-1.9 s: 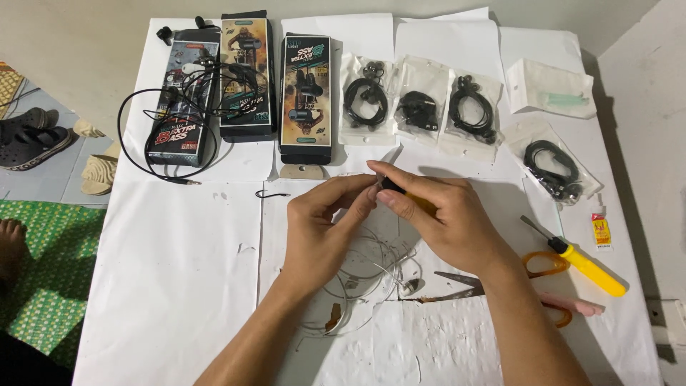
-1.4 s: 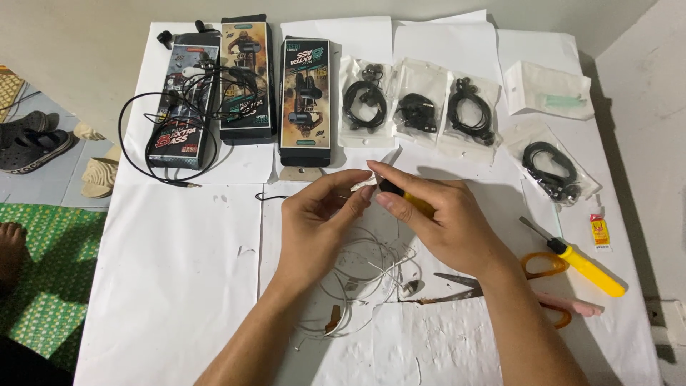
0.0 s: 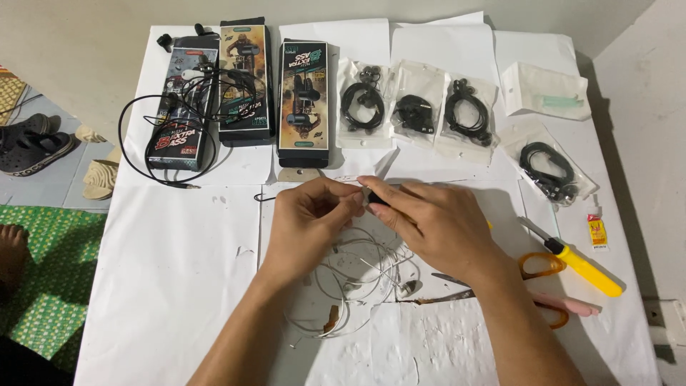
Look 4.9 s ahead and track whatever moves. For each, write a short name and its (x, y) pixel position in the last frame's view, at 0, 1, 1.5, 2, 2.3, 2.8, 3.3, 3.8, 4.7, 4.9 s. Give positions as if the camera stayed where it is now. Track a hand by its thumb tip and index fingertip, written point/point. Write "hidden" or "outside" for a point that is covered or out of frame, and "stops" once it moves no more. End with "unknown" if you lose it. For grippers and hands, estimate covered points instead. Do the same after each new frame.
yellow utility knife: (427, 211) (415, 219) (416, 219) (418, 218) (418, 222) (419, 217) (418, 218) (419, 222) (421, 217) (418, 208)
left hand: (358, 201)/(362, 198) (356, 199)/(371, 198) (357, 198)/(367, 215) (358, 199)/(374, 207) (360, 201)/(372, 217) (360, 196)/(373, 214) (361, 197)/(378, 203) (364, 202)/(380, 215) (365, 201)/(364, 234) (362, 196)/(378, 197)
right hand: (377, 208)/(364, 176) (371, 214)/(354, 168) (374, 222)/(354, 176) (373, 220)/(355, 178) (376, 225)/(357, 180) (372, 213)/(355, 171) (376, 216)/(360, 174) (377, 226)/(360, 182) (379, 209)/(363, 177) (381, 203)/(368, 166)

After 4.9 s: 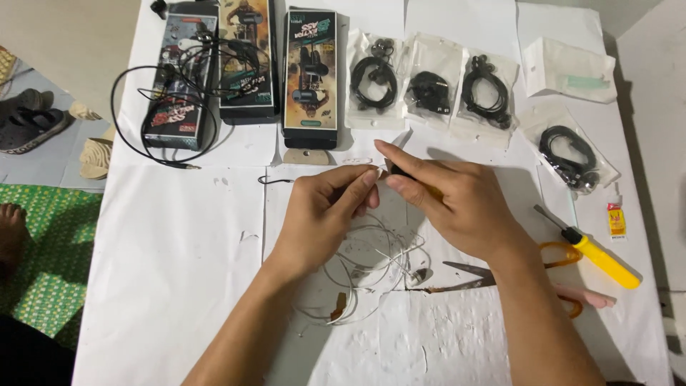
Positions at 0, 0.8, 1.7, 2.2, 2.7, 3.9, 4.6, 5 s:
yellow utility knife: (433, 192) (426, 198) (419, 206) (421, 209) (424, 210) (424, 210) (450, 173) (446, 181)
left hand: (372, 178)/(389, 179) (362, 172)/(368, 163) (369, 194)/(367, 185) (375, 198)/(367, 194) (374, 197)/(370, 195) (373, 196)/(368, 193) (381, 199)/(377, 200) (371, 184)/(376, 180)
right hand: (392, 186)/(379, 145) (383, 198)/(371, 152) (375, 202)/(364, 157) (378, 205)/(363, 160) (380, 204)/(365, 164) (379, 204)/(364, 163) (415, 157)/(405, 131) (409, 169)/(397, 137)

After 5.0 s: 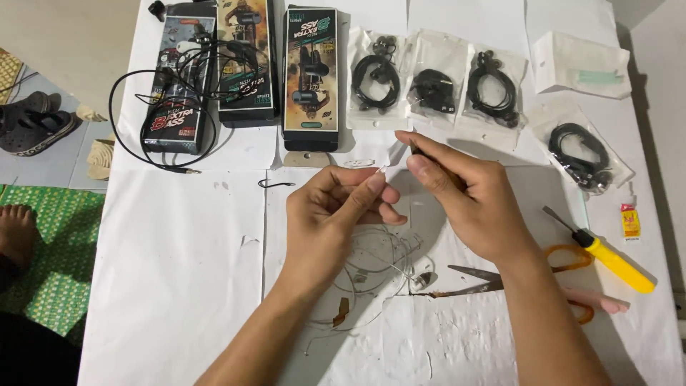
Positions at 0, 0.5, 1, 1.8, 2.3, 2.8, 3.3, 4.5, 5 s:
yellow utility knife: (454, 181) (436, 199) (436, 206) (427, 205) (440, 204) (440, 216) (481, 190) (443, 216) (469, 189)
small white plastic earphone piece: (381, 172) (382, 173) (385, 178) (374, 181) (382, 185) (386, 197) (431, 235) (389, 195) (367, 175)
left hand: (375, 185)/(381, 181) (375, 186)/(380, 181) (380, 191)/(390, 186) (367, 186)/(386, 185) (374, 190)/(392, 204) (375, 196)/(393, 214) (417, 237)/(435, 257) (383, 199)/(404, 218) (368, 186)/(375, 167)
right hand: (415, 169)/(403, 136) (393, 199)/(378, 155) (391, 206)/(375, 165) (383, 200)/(368, 162) (397, 208)/(381, 168) (394, 220)/(374, 181) (438, 182)/(428, 141) (401, 219)/(382, 186) (423, 185)/(414, 147)

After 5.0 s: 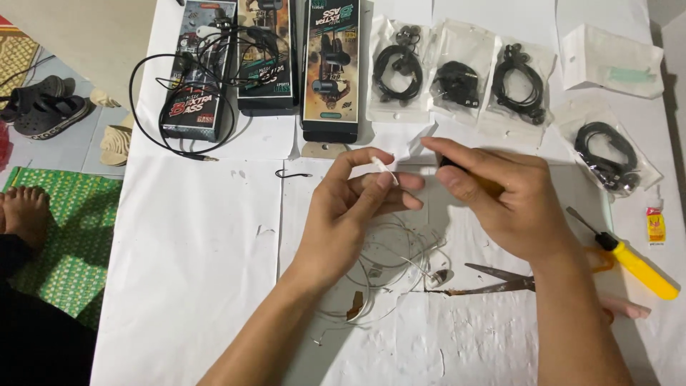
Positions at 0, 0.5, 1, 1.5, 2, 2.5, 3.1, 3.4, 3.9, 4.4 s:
yellow utility knife: (487, 186) (454, 198) (451, 202) (447, 208) (452, 204) (458, 208) (475, 180) (477, 192) (466, 215) (474, 243)
small white plastic earphone piece: (383, 168) (384, 170) (403, 177) (396, 180) (397, 177) (400, 188) (306, 134) (275, 133) (307, 151) (299, 144)
left hand: (383, 180)/(390, 161) (383, 181)/(385, 167) (401, 195)/(413, 182) (392, 198)/(399, 180) (398, 195)/(415, 181) (395, 198)/(417, 207) (310, 149)/(319, 127) (276, 144)/(287, 131) (302, 165)/(311, 155) (297, 164)/(307, 147)
right hand: (439, 181)/(431, 142) (408, 198)/(400, 155) (406, 201)/(392, 158) (399, 197)/(385, 159) (408, 207)/(392, 163) (416, 203)/(397, 169) (448, 171)/(444, 122) (456, 177)/(450, 137) (441, 173)/(441, 150) (544, 202)/(547, 177)

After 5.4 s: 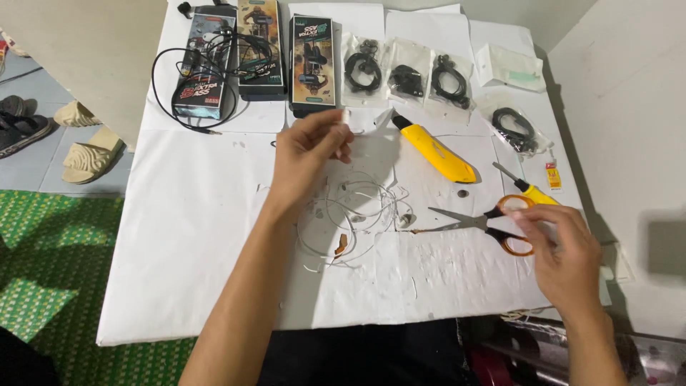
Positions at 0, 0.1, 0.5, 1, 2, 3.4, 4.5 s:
small white plastic earphone piece: (345, 116) (353, 118) (360, 121) (362, 115) (361, 113) (350, 107) (347, 107)
slim pink craft knife: (521, 217) (533, 200) (368, 112) (367, 106) (370, 109) (362, 108) (361, 101)
left hand: (344, 132)/(346, 113) (350, 133)/(353, 115) (357, 130)/(359, 122) (357, 124)/(365, 116) (355, 119)/(361, 114) (351, 111)/(355, 113) (353, 112)/(355, 105)
right hand: (520, 221)/(527, 216) (534, 208)/(540, 202) (376, 120)/(367, 107) (372, 114)/(362, 90) (373, 116)/(365, 93) (366, 117)/(363, 95) (365, 112)/(358, 89)

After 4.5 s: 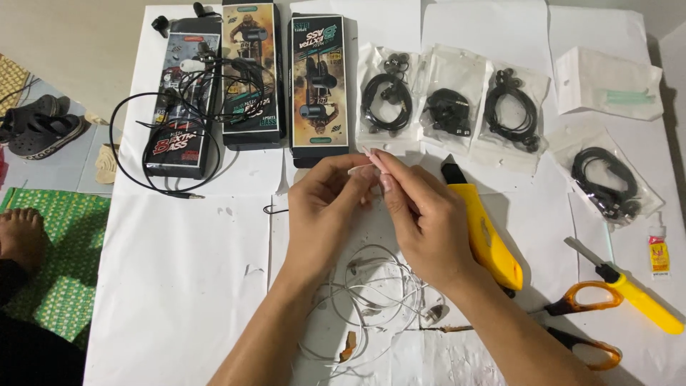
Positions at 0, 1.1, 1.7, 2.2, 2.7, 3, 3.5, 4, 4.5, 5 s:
small white plastic earphone piece: (361, 168) (361, 155) (371, 164) (374, 164) (369, 168) (366, 166) (365, 163) (362, 162) (360, 164) (351, 166)
slim pink craft knife: (379, 165) (389, 167) (380, 166) (383, 160) (381, 173) (379, 174) (377, 166) (383, 167) (369, 172) (365, 175)
left hand: (368, 177)/(373, 162) (362, 174)/(366, 142) (371, 179)/(374, 160) (370, 185)/(383, 156) (359, 181)/(376, 159) (356, 174)/(372, 158) (355, 172)/(365, 155) (353, 170)/(361, 154) stops
right hand: (385, 184)/(375, 150) (398, 187)/(391, 159) (389, 185)/(378, 151) (393, 184)/(380, 142) (391, 191)/(375, 151) (393, 186)/(367, 150) (388, 180)/(364, 146) (396, 181)/(377, 145) (381, 190)/(363, 156) (374, 193)/(356, 159)

